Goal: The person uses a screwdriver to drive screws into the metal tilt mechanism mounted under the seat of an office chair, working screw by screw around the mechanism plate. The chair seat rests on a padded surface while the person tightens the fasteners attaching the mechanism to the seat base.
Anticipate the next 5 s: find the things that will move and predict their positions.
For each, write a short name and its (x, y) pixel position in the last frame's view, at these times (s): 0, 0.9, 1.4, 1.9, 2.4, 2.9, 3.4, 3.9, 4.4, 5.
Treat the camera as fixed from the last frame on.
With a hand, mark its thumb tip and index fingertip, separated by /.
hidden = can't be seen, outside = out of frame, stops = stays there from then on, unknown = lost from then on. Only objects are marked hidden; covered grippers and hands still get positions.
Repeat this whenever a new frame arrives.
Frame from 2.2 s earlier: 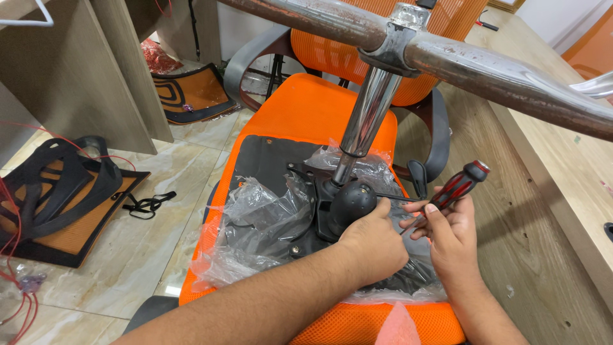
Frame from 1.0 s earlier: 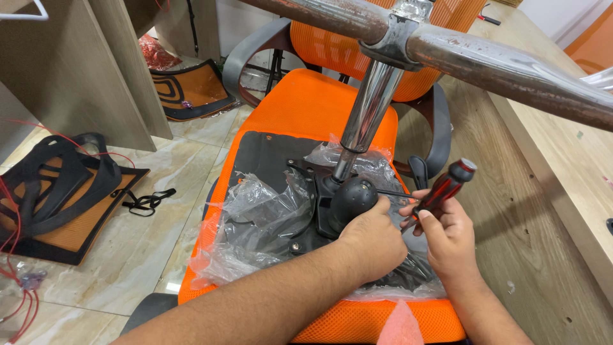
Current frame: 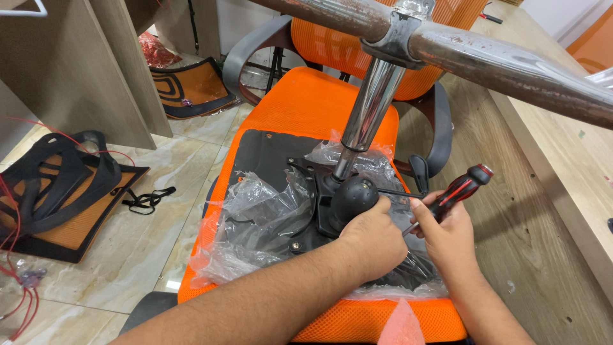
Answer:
red and black screwdriver: (446, 200) (437, 192) (445, 199) (444, 197) (439, 195) (436, 190) (431, 187) (433, 187) (413, 182) (427, 186)
right hand: (417, 204)/(423, 203) (416, 208)/(418, 199) (426, 210)/(420, 194) (421, 203)/(423, 200) (410, 210)/(422, 200) (421, 210)/(427, 186) (422, 203)/(430, 186) (425, 199)/(429, 183) (418, 184)/(412, 179) (443, 183)/(425, 183)

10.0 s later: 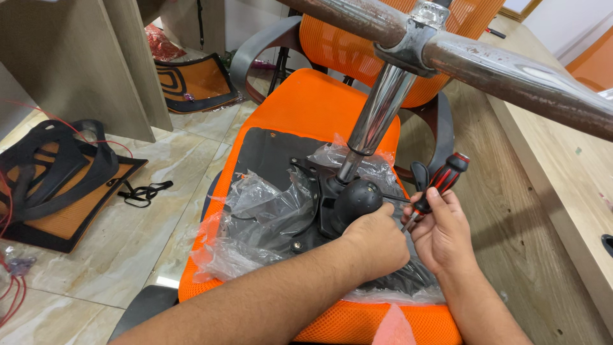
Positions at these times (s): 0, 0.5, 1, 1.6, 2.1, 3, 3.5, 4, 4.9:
red and black screwdriver: (434, 191) (430, 187) (427, 188) (421, 184) (426, 187) (428, 188) (426, 186) (426, 184) (415, 181)
right hand: (440, 187)/(425, 185) (442, 189)/(425, 187) (442, 190)/(423, 185) (436, 182)/(411, 180) (442, 185)/(416, 180) (452, 182)/(412, 186) (444, 185)/(413, 187) (439, 185)/(413, 182) (428, 188)/(413, 191)

